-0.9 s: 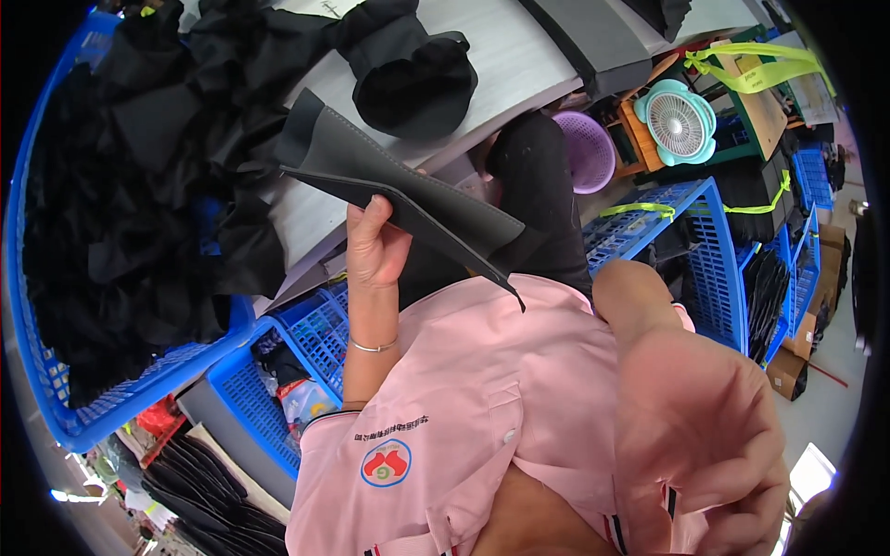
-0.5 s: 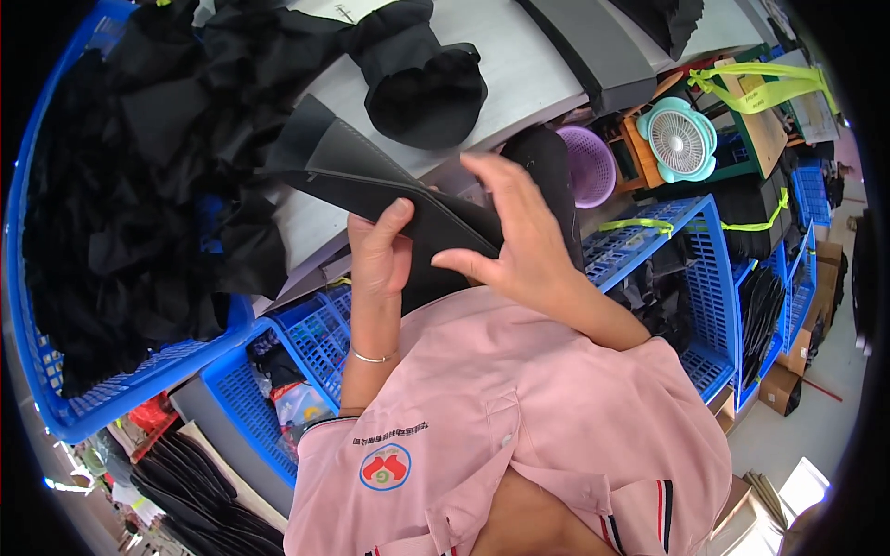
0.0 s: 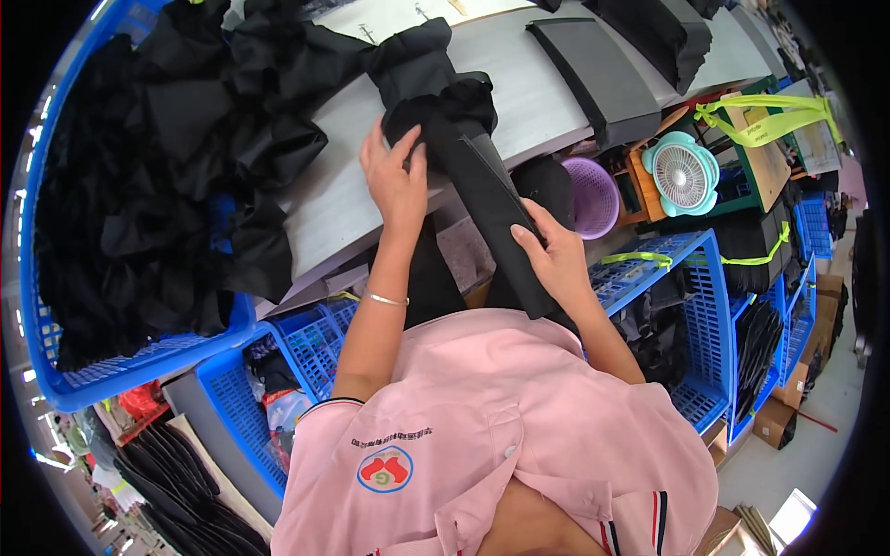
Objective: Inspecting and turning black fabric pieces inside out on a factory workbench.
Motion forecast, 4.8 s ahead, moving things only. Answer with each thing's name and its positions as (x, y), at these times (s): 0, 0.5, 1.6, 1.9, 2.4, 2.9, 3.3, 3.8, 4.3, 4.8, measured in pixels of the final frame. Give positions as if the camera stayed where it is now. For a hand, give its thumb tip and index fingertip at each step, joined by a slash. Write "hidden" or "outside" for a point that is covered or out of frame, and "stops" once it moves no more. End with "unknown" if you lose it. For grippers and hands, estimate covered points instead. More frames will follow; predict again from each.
dark gray foam sheet: (489, 202) (499, 240) (506, 203) (508, 201) (511, 206) hidden hidden hidden hidden hidden
black fabric cover: (431, 81) (457, 80) (487, 104) (493, 110) (492, 120) (488, 126) (490, 126) (481, 115) (476, 118) (457, 123)
left hand: (417, 152)/(411, 127) (487, 183)/(499, 176) (487, 192)/(457, 135) (469, 189)/(476, 138) (474, 197)/(481, 146) (474, 204)/(484, 150) (466, 201)/(473, 151) (442, 205)/(435, 163) (455, 215)/(464, 202) (482, 217)/(482, 209)
right hand: (517, 232)/(518, 205) (489, 182)/(490, 164) (513, 151)/(507, 134) (515, 151)/(507, 138) (513, 150)/(507, 138) (513, 150)/(506, 138) (504, 149)/(504, 132) (472, 164)/(482, 140) (463, 189)/(458, 167) (448, 188)/(459, 184)

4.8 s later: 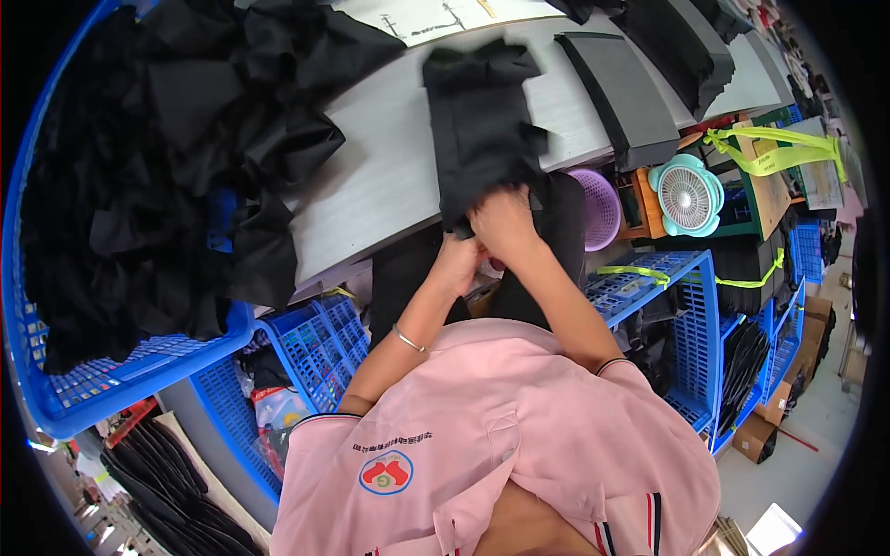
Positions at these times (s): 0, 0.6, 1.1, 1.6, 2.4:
black fabric cover: (481, 132) (464, 193) (495, 226) (478, 239) (481, 220)
left hand: (496, 229)/(495, 220) (459, 224)/(466, 212) (461, 238)/(467, 224) (443, 225)/(455, 215) (457, 214)/(461, 209)
right hand: (463, 197)/(474, 194) (541, 243)/(533, 236) (534, 235)/(520, 222) (512, 234)/(500, 200) (503, 208)/(497, 192)

